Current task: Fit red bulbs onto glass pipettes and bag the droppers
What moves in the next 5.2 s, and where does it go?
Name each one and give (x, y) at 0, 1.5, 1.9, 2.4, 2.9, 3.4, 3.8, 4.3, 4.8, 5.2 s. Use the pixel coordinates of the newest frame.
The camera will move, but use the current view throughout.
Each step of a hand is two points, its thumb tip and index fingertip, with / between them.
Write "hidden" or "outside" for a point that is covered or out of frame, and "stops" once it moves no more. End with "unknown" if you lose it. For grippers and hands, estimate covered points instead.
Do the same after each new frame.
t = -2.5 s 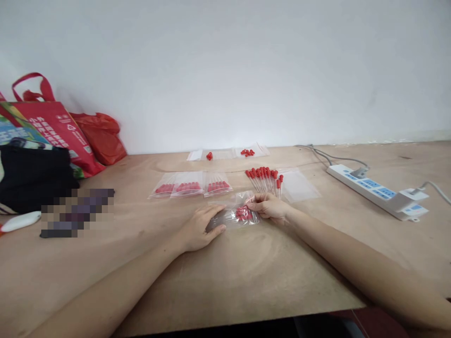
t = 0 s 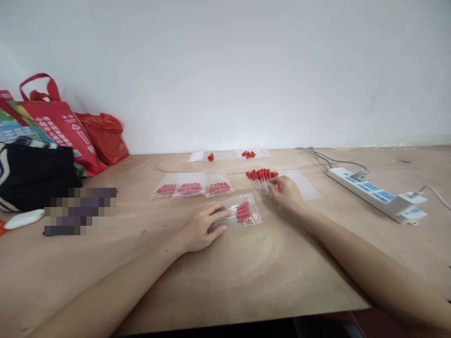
clear zip bag: (236, 213) (236, 213) (234, 213) (235, 213) (235, 213) (230, 215) (220, 217) (220, 170) (222, 176) (224, 179)
glass dropper with red bulb: (279, 194) (260, 193) (244, 201) (234, 208) hidden hidden hidden hidden hidden hidden
left hand: (224, 227)/(231, 213) (224, 227)/(228, 208) (224, 226)/(228, 206) (224, 226)/(228, 206) (224, 223)/(228, 206) (247, 216)/(248, 190) (238, 213)/(237, 202) (229, 170)/(225, 161) (233, 178)/(231, 173) (217, 191)/(222, 181)
right hand: (269, 187)/(268, 187) (269, 186)/(278, 184) (252, 193)/(259, 193) (244, 203)/(245, 204) (249, 201)/(256, 206) (249, 210)/(253, 211) (277, 184)/(278, 188) (294, 185)/(305, 183) unknown

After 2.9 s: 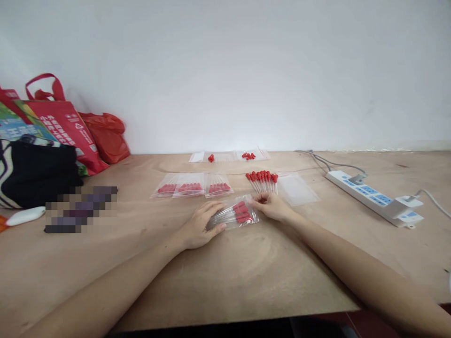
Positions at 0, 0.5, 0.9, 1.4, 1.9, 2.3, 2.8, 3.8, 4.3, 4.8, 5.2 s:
clear zip bag: (235, 213) (229, 215) (220, 217) (220, 170) (222, 177) (225, 180) stops
clear zip bag: (297, 189) (297, 189) (297, 189) (293, 188) (292, 189) (292, 189) (291, 186) (216, 227) (223, 226) (227, 224) (227, 225)
glass dropper with red bulb: hidden hidden hidden hidden hidden hidden hidden (278, 190) (273, 194) (260, 200) (261, 201)
left hand: (223, 224)/(228, 207) (246, 217)/(248, 191) (238, 213)/(237, 203) (229, 171)/(226, 163) (233, 179)/(232, 174) (217, 192)/(222, 182) (206, 193)/(217, 186) (229, 217)/(240, 194) (231, 240)/(236, 214) (237, 238)/(241, 215) (237, 238)/(241, 215)
right hand: (249, 202)/(256, 207) (248, 211)/(252, 212) (276, 186)/(278, 189) (294, 188)/(304, 185) unknown

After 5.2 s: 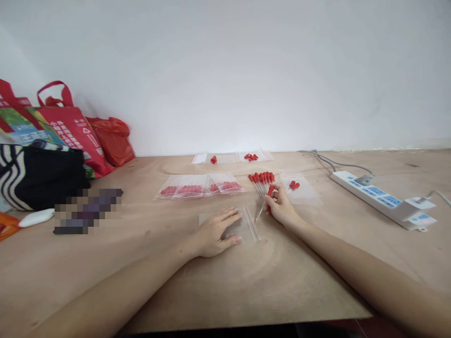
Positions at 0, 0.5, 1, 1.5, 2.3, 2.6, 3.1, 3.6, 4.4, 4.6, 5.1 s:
clear zip bag: (230, 227) (231, 225) (229, 223) (232, 226) (238, 224) (238, 226) (238, 227) (238, 227) (239, 224) stops
glass dropper with red bulb: (264, 203) (258, 207) (245, 216) (240, 229) stops
glass dropper with red bulb: (289, 188) (289, 188) (289, 188) (289, 188) (289, 188) (288, 189) (283, 190) (271, 201) (257, 204) (249, 209) (240, 218)
left hand: (240, 240)/(244, 216) (240, 239)/(243, 211) (238, 233)/(242, 208) (229, 243)/(239, 218) (231, 242)/(242, 222) (231, 238)/(239, 224) (228, 241)/(241, 224) (228, 242)/(241, 223) (228, 241)/(237, 214) (228, 239)/(235, 210) unknown
right hand: (265, 196)/(268, 187) (261, 201)/(267, 196) (249, 218)/(254, 214) (254, 226)/(243, 213) (251, 228)/(245, 219) (289, 185)/(288, 186) (291, 180)/(294, 181) (277, 183)/(280, 185) (269, 195)/(273, 194) (260, 203)/(264, 199) (249, 215)/(251, 215)

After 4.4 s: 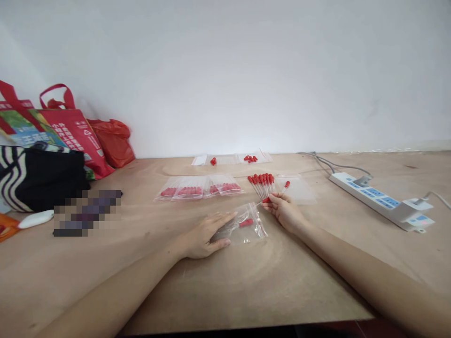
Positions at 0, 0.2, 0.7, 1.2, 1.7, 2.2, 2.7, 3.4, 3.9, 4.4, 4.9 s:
glass dropper with red bulb: (256, 206) (248, 210) (240, 220) (237, 224) stops
glass dropper with red bulb: (283, 192) (283, 192) (283, 192) (283, 191) (285, 191) (277, 191) (268, 196) (263, 201) (262, 201) (259, 204) (249, 212)
right hand: (268, 196)/(272, 195) (260, 204)/(264, 201) (248, 216)/(251, 216) (278, 188)/(279, 188) (285, 189)/(288, 185) (276, 185)/(275, 187) (269, 190)/(274, 182) (265, 200)/(271, 194) (265, 199)/(272, 194) (261, 201)/(268, 198) (252, 212)/(254, 211)

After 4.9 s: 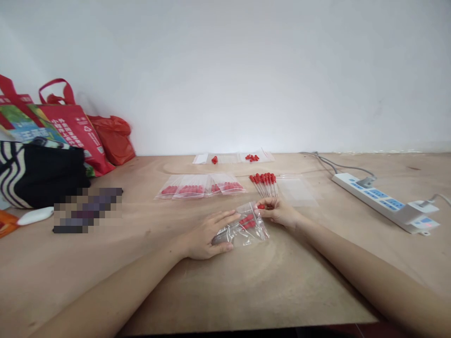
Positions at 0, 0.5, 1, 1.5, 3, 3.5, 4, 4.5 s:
glass dropper with red bulb: (252, 212) (257, 205) (274, 199) (264, 204) (239, 220) stops
glass dropper with red bulb: hidden hidden hidden hidden (276, 187) (277, 188) (274, 197) (267, 200)
left hand: (232, 247)/(241, 218) (232, 247)/(240, 218) (232, 248)/(238, 220) (232, 248)/(239, 218) (230, 247)/(241, 226) (230, 242)/(241, 227) (231, 243)/(244, 226) (231, 243)/(240, 220)
right hand: (255, 212)/(256, 211) (266, 198)/(267, 202) (285, 189)/(285, 194) (273, 195)/(274, 201) (276, 187)/(277, 185) (273, 187)/(274, 184) (269, 194)/(283, 178) (267, 194)/(273, 190)

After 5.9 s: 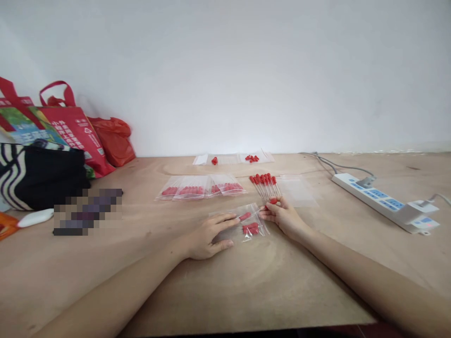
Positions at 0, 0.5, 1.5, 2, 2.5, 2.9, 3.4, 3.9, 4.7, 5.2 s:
clear zip bag: (237, 223) (238, 224) (237, 227) (235, 222) (236, 219) (235, 219) (235, 219) (236, 220) (236, 221) (226, 233)
glass dropper with red bulb: (263, 207) (247, 217) hidden hidden hidden hidden hidden hidden hidden hidden
glass dropper with red bulb: (277, 188) (277, 188) (277, 187) (277, 183) (269, 198) (259, 206) (249, 213) (240, 219) hidden hidden
left hand: (231, 243)/(242, 222) (230, 244)/(242, 220) (232, 246)/(239, 233) (233, 248)/(240, 223) (233, 247)/(239, 220) (233, 247)/(243, 225) (233, 248)/(243, 225) (233, 247)/(243, 224) (234, 246)/(243, 223) (227, 226)/(227, 200)
right hand: (264, 203)/(271, 201) (255, 217)/(258, 214) (270, 187)/(271, 187) (273, 188)/(282, 170) (263, 196)/(275, 184) (259, 201)/(266, 197) (256, 213)/(259, 210) (253, 218)/(255, 216) (251, 219)/(258, 220) (239, 212)/(244, 211)

